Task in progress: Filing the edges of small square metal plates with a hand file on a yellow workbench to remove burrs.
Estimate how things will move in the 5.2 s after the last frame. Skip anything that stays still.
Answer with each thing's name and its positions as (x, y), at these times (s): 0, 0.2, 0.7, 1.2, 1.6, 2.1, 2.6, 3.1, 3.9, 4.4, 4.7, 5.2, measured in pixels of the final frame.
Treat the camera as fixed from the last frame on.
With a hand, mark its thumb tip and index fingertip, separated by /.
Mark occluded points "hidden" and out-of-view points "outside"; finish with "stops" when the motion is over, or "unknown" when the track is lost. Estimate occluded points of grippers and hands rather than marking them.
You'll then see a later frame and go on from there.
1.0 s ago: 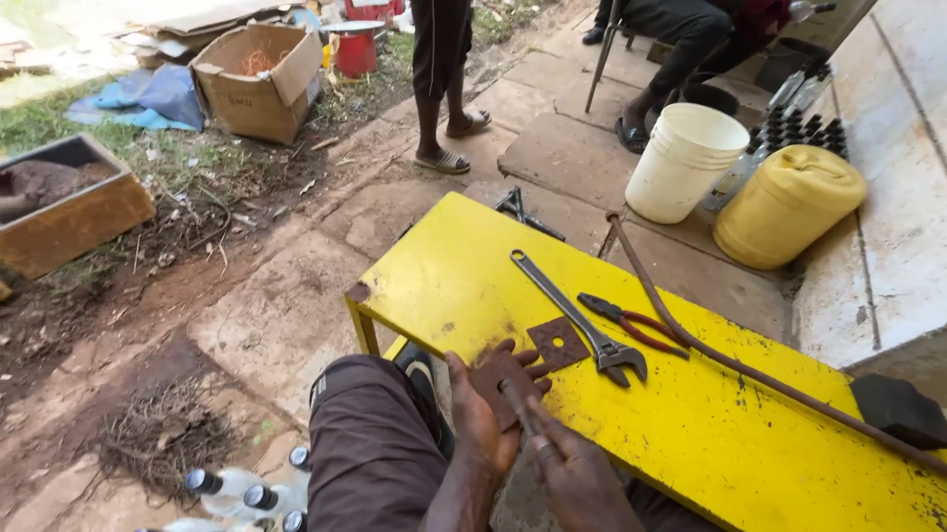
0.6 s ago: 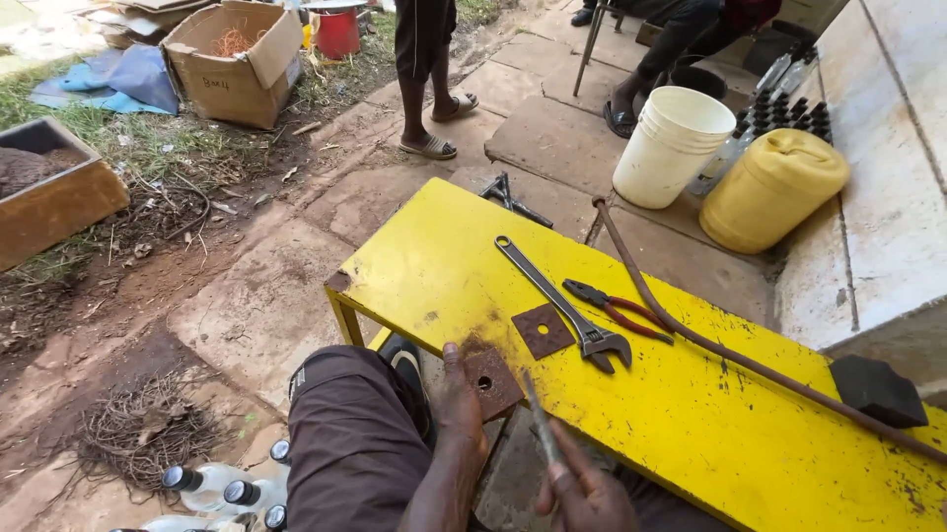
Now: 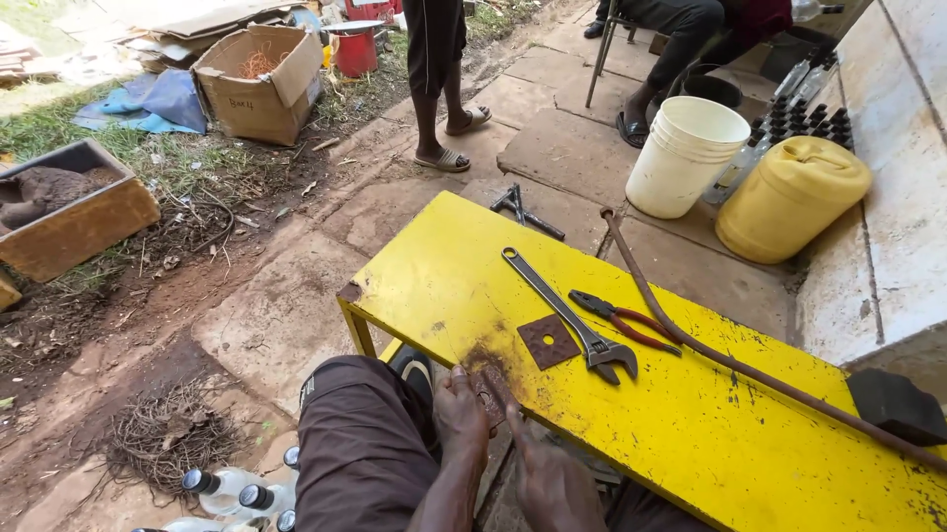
rusty square metal plate with a hole: (485, 395) (488, 397) (480, 390) (485, 391) (486, 392) (490, 391) (485, 395) (491, 396) (505, 379) (504, 363) stops
slim metal hand file: (499, 402) hidden hidden hidden hidden hidden (545, 399) (541, 404) (536, 378) (533, 361) (538, 373) (538, 373)
left hand: (451, 367)/(472, 388) (453, 369)/(470, 390) (457, 370)/(471, 388) (456, 370)/(470, 383) (455, 368)/(473, 391) (457, 370)/(470, 377) (449, 367)/(470, 381) (460, 372)/(468, 381) (500, 359)/(494, 362) (492, 337)/(468, 323) (348, 371)/(401, 314) (277, 433)/(292, 343)
right hand: (524, 450)/(513, 398) (523, 433)/(510, 382) (510, 439)/(499, 390) (531, 462)/(512, 411) (527, 428)/(513, 383) (512, 454)/(503, 405) (546, 430)/(548, 389) (540, 433)/(541, 397) (560, 370)/(561, 330) (573, 408)/(566, 388) (643, 339)/(615, 308) (354, 362)/(280, 378)

